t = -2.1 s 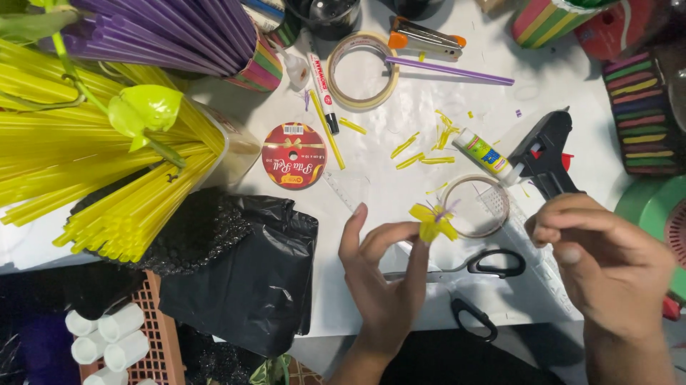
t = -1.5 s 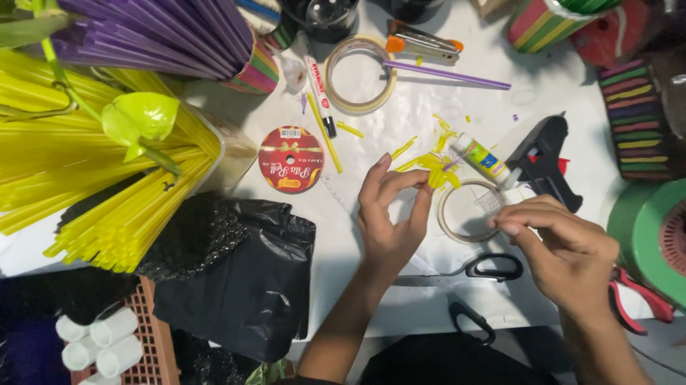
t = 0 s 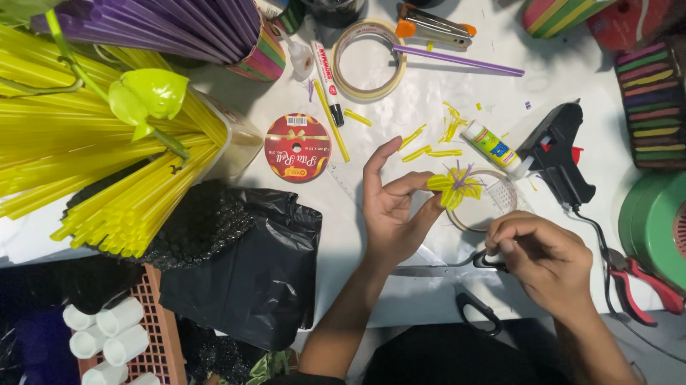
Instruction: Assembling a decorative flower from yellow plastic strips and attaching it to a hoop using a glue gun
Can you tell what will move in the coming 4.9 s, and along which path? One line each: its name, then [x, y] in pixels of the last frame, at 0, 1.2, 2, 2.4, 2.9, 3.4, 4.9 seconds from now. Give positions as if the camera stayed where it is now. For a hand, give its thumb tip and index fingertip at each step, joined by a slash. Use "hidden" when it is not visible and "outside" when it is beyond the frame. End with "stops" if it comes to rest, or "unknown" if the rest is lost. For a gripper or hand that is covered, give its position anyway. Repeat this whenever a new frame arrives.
yellow plastic flower with purple center: [454, 186] [472, 219] [458, 229] [457, 208] [463, 229] [486, 268] [485, 254]
black hot glue gun: [555, 145] [555, 145] [555, 145] [555, 145] [557, 142] [653, 221] [589, 201]
left hand: [443, 200]/[397, 144] [452, 211]/[418, 186] [448, 230]/[424, 173] [455, 221]/[429, 165] [463, 244]/[450, 193] [476, 275]/[473, 229] [475, 246]/[476, 240]
right hand: [503, 242]/[499, 242] [522, 232]/[516, 234] [493, 247]/[516, 232] [531, 209]/[542, 202] [553, 181]/[589, 141] [616, 257]/[626, 227] [508, 246]/[527, 243]

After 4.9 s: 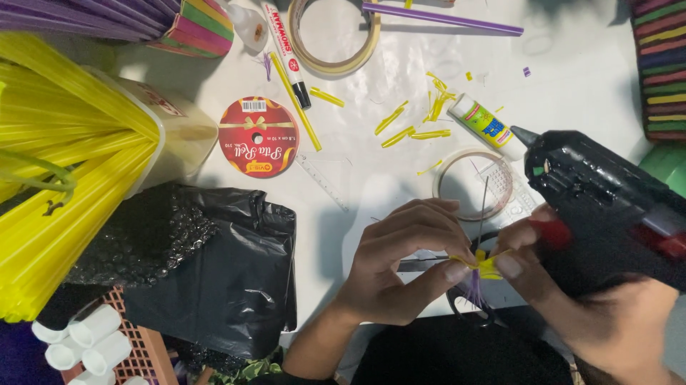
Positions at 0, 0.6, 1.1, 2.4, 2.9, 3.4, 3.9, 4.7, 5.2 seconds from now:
yellow plastic flower with purple center: [478, 266] [486, 258] [482, 252] [473, 249] [471, 248] [469, 250] [469, 249] [480, 246] [485, 249]
left hand: [466, 263]/[467, 256] [469, 261]/[468, 258] [461, 256]/[466, 258] [456, 253]/[447, 228] [456, 253]/[446, 225] [453, 254]/[445, 221] [455, 256]/[444, 218] [460, 245]/[459, 249] [463, 259]/[476, 263]
right hand: [505, 250]/[526, 248] [510, 241]/[531, 244] [503, 237]/[520, 238] [501, 233]/[538, 208] [501, 234]/[533, 210] [498, 237]/[533, 206] [498, 235]/[532, 207] [502, 234]/[539, 205] [504, 234]/[538, 206]

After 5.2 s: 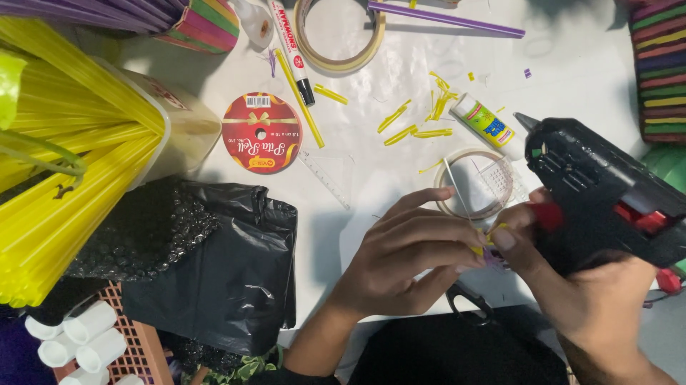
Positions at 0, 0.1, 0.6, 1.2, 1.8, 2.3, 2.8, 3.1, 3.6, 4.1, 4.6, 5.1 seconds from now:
yellow plastic flower with purple center: [487, 246] [486, 247] [490, 257] [485, 244] [486, 241] [481, 244] [477, 245] [476, 244] [482, 238] [479, 238] [466, 244] [464, 214]
black hot glue gun: [602, 189] [602, 189] [599, 200] [600, 188] [596, 187] [586, 194] [581, 192] [580, 193] [614, 189] [620, 200] [611, 218] [611, 213]
left hand: [465, 255]/[478, 258] [464, 257]/[478, 261] [465, 264]/[477, 261] [470, 245]/[452, 218] [462, 247]/[440, 213] [462, 239]/[440, 208] [460, 239]/[439, 206] [461, 237]/[438, 205] [469, 244]/[454, 223] [462, 240]/[461, 233] [455, 244]/[453, 236] [438, 265]/[446, 196]
right hand: [505, 233]/[537, 205] [504, 233]/[535, 206] [503, 240]/[529, 226] [501, 226]/[538, 203] [497, 226]/[533, 207] [495, 233]/[515, 221] [491, 233]/[518, 208] [491, 233]/[515, 214] [511, 222]/[549, 202] [513, 223]/[551, 218] [496, 241]/[529, 221] [496, 229]/[534, 217]

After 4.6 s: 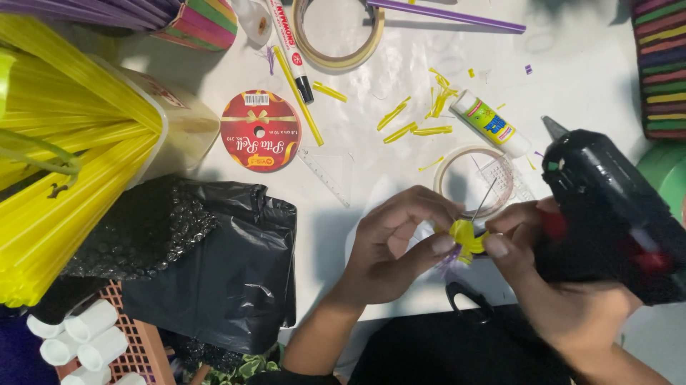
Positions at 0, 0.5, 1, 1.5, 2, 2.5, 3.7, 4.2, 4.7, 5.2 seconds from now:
yellow plastic flower with purple center: [464, 241] [462, 211] [448, 208] [434, 190] [437, 191] [437, 192] [442, 190] [442, 191] [435, 186] [446, 187]
black hot glue gun: [611, 214] [613, 210] [594, 216] [591, 235] [559, 255] [537, 247] [605, 262] [557, 239] [662, 273] [616, 236]
left hand: [453, 240]/[450, 232] [435, 262]/[444, 193] [462, 237]/[455, 211] [438, 209]/[442, 201] [441, 210]/[448, 205] [441, 212]/[438, 204] [441, 212]/[440, 209] [442, 213]/[437, 209] [435, 204]/[441, 203] [441, 207]/[439, 200]
right hand: [494, 238]/[528, 217] [494, 226]/[533, 213] [479, 222]/[485, 231] [526, 233]/[528, 224] [512, 262]/[507, 278] [505, 257]/[496, 271] [639, 307]/[563, 252] [547, 258]/[521, 237] [646, 307]/[664, 343] [634, 263]/[581, 221]

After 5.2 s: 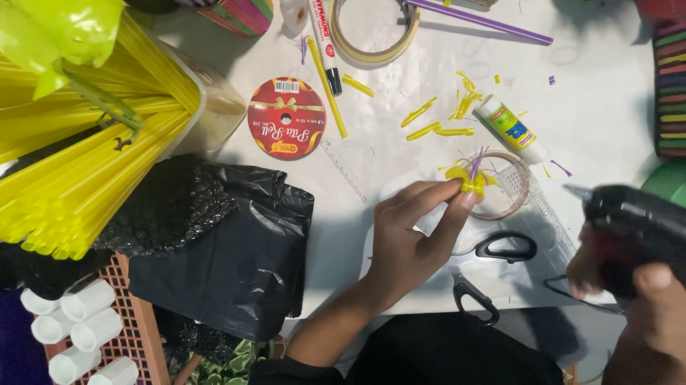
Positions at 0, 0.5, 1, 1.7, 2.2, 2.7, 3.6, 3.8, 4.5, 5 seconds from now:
yellow plastic flower with purple center: [472, 180] [427, 165] [432, 168] [431, 167] [437, 167] [469, 180] [460, 176] [462, 175] [476, 184] [475, 187]
black hot glue gun: [638, 233] [591, 144] [580, 147] [592, 138] stops
left hand: [466, 198]/[464, 192] [430, 186]/[426, 181] [433, 188]/[431, 187] [433, 187]/[430, 185] [438, 191]/[436, 178] [468, 201]/[465, 189] [458, 196]/[454, 194] [458, 195]/[454, 198] [475, 204]/[474, 196] [474, 203]/[476, 199]
right hand: [646, 265]/[591, 227] [586, 178]/[621, 121] [572, 189]/[615, 124] [546, 165]/[543, 158] unknown

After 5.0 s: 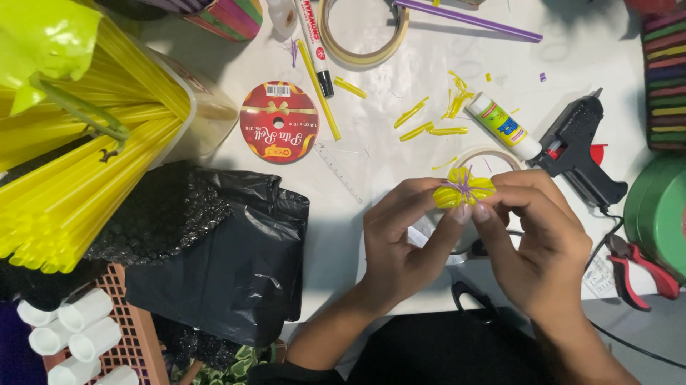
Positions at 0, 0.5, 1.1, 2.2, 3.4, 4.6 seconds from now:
yellow plastic flower with purple center: [464, 188] [461, 190] [464, 184] [452, 177] [456, 174] [460, 171]
left hand: [462, 204]/[464, 200] [464, 207]/[464, 200] [462, 205]/[441, 191] [446, 198]/[441, 203] [453, 198]/[453, 196] [453, 196]/[454, 189]
right hand: [480, 204]/[484, 200] [504, 192]/[504, 191] [498, 190]/[500, 188] [473, 195]/[477, 194] [480, 196]/[474, 188] [486, 191]/[480, 186]

